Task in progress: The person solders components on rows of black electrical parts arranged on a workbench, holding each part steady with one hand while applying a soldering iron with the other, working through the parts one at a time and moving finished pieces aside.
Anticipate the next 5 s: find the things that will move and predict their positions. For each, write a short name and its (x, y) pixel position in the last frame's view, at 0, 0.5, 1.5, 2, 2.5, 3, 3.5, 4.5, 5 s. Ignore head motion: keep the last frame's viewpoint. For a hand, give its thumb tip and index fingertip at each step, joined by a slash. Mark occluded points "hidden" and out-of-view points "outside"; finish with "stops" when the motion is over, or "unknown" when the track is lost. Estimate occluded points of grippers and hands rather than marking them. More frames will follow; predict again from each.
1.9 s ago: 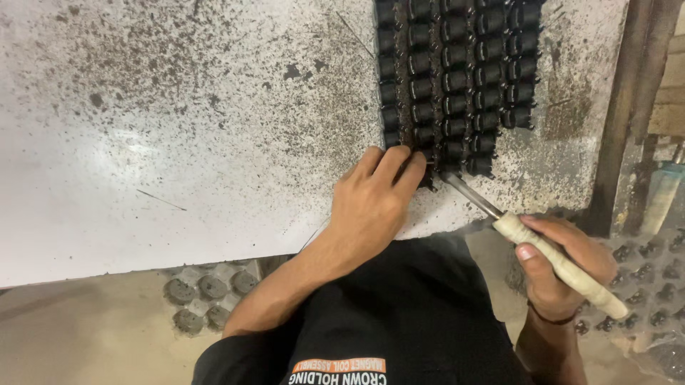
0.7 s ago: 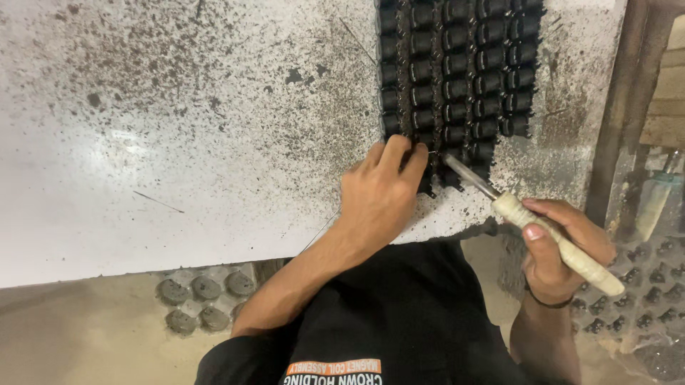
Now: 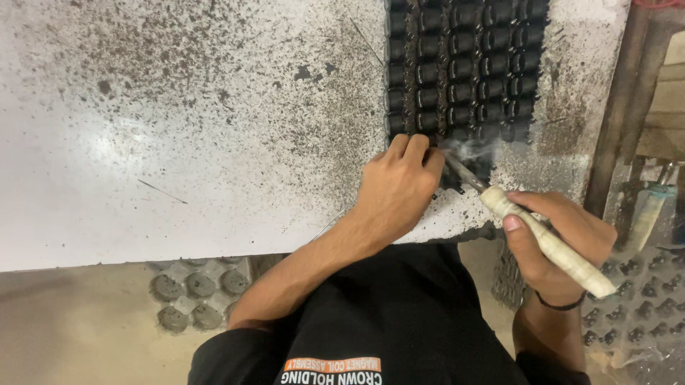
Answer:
cream-handled soldering iron: (527, 224) (539, 197) (555, 186) (539, 169) (544, 162) (545, 145) (535, 141) (539, 110) (540, 109)
thin solder wire: (442, 150) (447, 111) (448, 121) (443, 109) (442, 104) (440, 79) (445, 78) (442, 51) (441, 52)
left hand: (420, 176)/(430, 157) (413, 142)/(436, 112) (417, 151)/(432, 128) (410, 126)/(427, 107) (416, 128)/(431, 102) (410, 102)/(426, 81) (425, 108)/(433, 88) (417, 75)/(428, 60) (417, 76)/(424, 63)
right hand: (506, 209)/(515, 194) (547, 195)/(538, 185) (547, 170)/(548, 162) (546, 164)/(541, 157) (531, 160)/(540, 144) (550, 140)/(549, 133) (521, 124)/(532, 116) (539, 99)/(540, 85) (534, 101)/(536, 91)

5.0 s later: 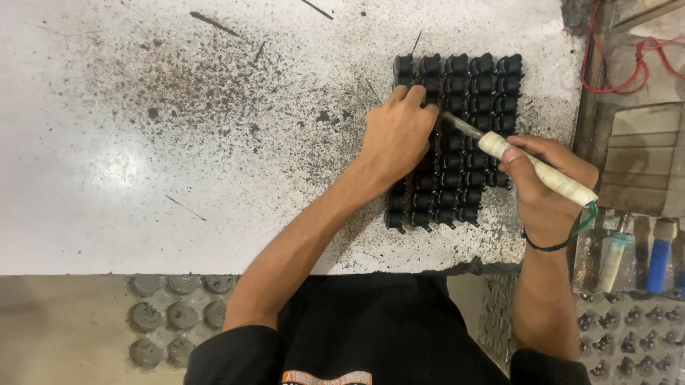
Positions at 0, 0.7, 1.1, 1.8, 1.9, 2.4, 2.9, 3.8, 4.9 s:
cream-handled soldering iron: (517, 158) (517, 155) (534, 154) (523, 132) (523, 131) (531, 119) (525, 109) (506, 112) (496, 97)
thin solder wire: (439, 110) (446, 106) (509, 12) (446, 87) (449, 86) (445, 72) (442, 58) (404, 53) (413, 65)
left hand: (419, 127)/(425, 117) (426, 126)/(433, 110) (449, 55)/(465, 45) (426, 99)/(432, 95) (428, 100)/(432, 95) outside (419, 71)/(434, 60) (385, 58)/(396, 51) (406, 69)/(424, 48)
right hand: (512, 152)/(513, 144) (504, 146)/(510, 138) (533, 147)/(531, 136) (519, 127)/(517, 115) (512, 125)/(514, 112) (543, 121)/(536, 107) (532, 106)/(528, 92) (513, 111)/(508, 97) (491, 92)/(488, 80)

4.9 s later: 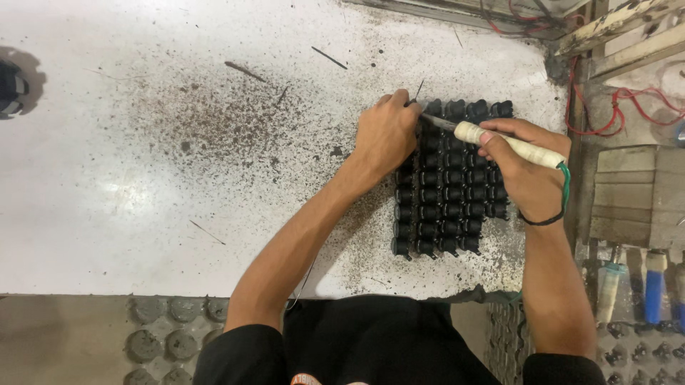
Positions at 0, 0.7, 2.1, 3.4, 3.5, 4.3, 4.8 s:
cream-handled soldering iron: (491, 139) (498, 158) (492, 148) (507, 158) (501, 163) (495, 177) (493, 164)
thin solder wire: (418, 110) (412, 117) (413, 115) (423, 107) (425, 110) (412, 127) (420, 128)
left hand: (412, 113)/(428, 96) (397, 129)/(405, 117) (398, 115)/(409, 108) (425, 107)/(429, 94) (425, 109)/(429, 93) (401, 128)/(407, 123) (402, 138)/(411, 130)
right hand: (487, 135)/(484, 125) (501, 155)/(497, 145) (494, 144)/(489, 134) (511, 154)/(506, 143) (503, 162)/(501, 150) (494, 175)/(494, 162) (486, 157)/(488, 144)

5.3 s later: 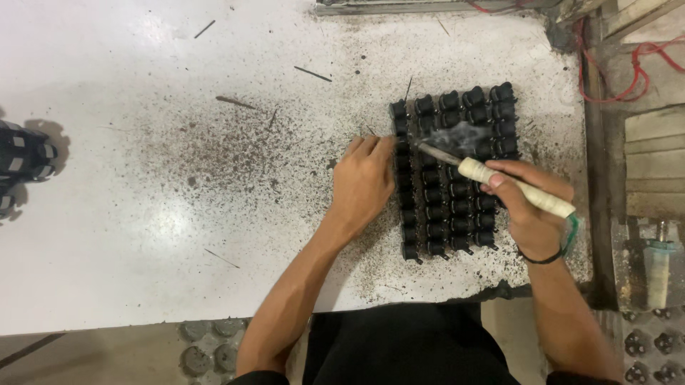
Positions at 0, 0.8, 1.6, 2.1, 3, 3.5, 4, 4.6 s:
cream-handled soldering iron: (495, 180) (477, 180) (490, 213) (479, 208) (489, 234) (484, 235) (507, 234) (496, 256)
thin solder wire: (401, 143) (411, 148) (407, 171) (412, 168) (411, 188) (414, 186) (394, 185) (413, 206)
left hand: (384, 153)/(392, 141) (399, 157)/(407, 148) (395, 177)/(401, 168) (400, 177)/(407, 167) (400, 197)/(404, 187) (401, 199)/(407, 188) (386, 198)/(391, 186) (400, 210)/(405, 206)
right hand: (494, 174)/(492, 161) (463, 173)/(465, 161) (484, 206)/(486, 192) (468, 198)/(470, 186) (483, 228)/(485, 217) (469, 223)/(475, 210) (505, 227)/(502, 219) (492, 247)/(493, 235)

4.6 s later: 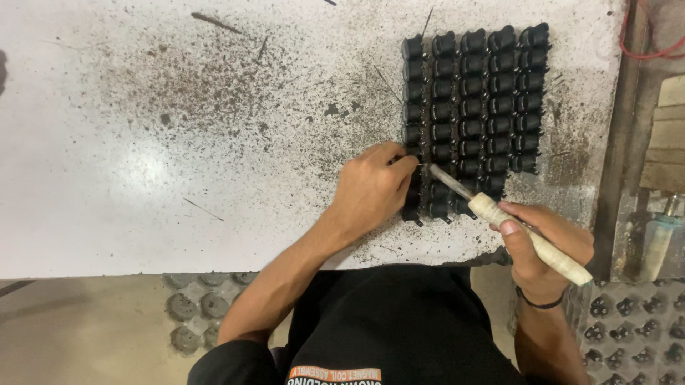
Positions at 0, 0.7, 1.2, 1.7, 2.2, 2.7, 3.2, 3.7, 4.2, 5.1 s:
cream-handled soldering iron: (510, 224) (503, 223) (507, 248) (496, 251) (522, 251) (500, 269) (491, 277) (500, 293) (491, 293) (497, 290)
thin solder wire: (421, 164) (423, 160) (419, 182) (425, 183) (415, 184) (419, 204) (424, 203) (416, 220) stops
left hand: (405, 168)/(412, 163) (415, 168)/(419, 157) (401, 191)/(409, 180) (410, 204)/(417, 188) (401, 202)/(406, 188) (404, 217)/(412, 205) (412, 217)/(417, 204) (399, 233)/(410, 221) (403, 236)/(410, 223) (408, 233)/(412, 223)
right hand: (506, 214)/(509, 200) (490, 215)/(496, 197) (510, 245)/(512, 232) (484, 240)/(490, 226) (521, 242)/(519, 230) (500, 263)/(502, 248) (477, 263)/(483, 249) (500, 289)/(505, 275) (488, 288)/(494, 275) (495, 286)/(498, 271)

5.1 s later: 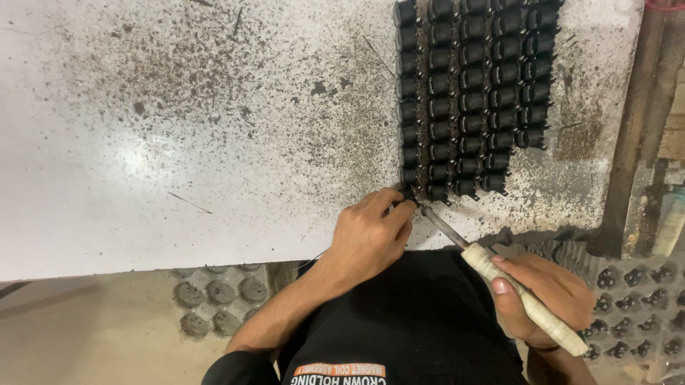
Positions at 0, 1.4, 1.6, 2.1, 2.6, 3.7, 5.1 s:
cream-handled soldering iron: (501, 278) outside outside outside outside hidden hidden
blue-handled soldering iron: hidden outside outside outside (607, 251) (528, 266) (530, 282)
thin solder wire: (416, 204) (470, 260) (472, 256) (499, 274) (602, 307) (417, 195) (419, 197)
left hand: (405, 219)/(409, 209) (457, 255)/(474, 254) (461, 256)/(475, 254) (489, 272)/(506, 271) (590, 304)/(601, 300) (393, 214)/(416, 194) (398, 218)/(417, 196)
right hand: (498, 274)/(501, 257) outside outside outside (586, 269)/(622, 267) (517, 267)/(509, 244) (499, 272)/(503, 249)

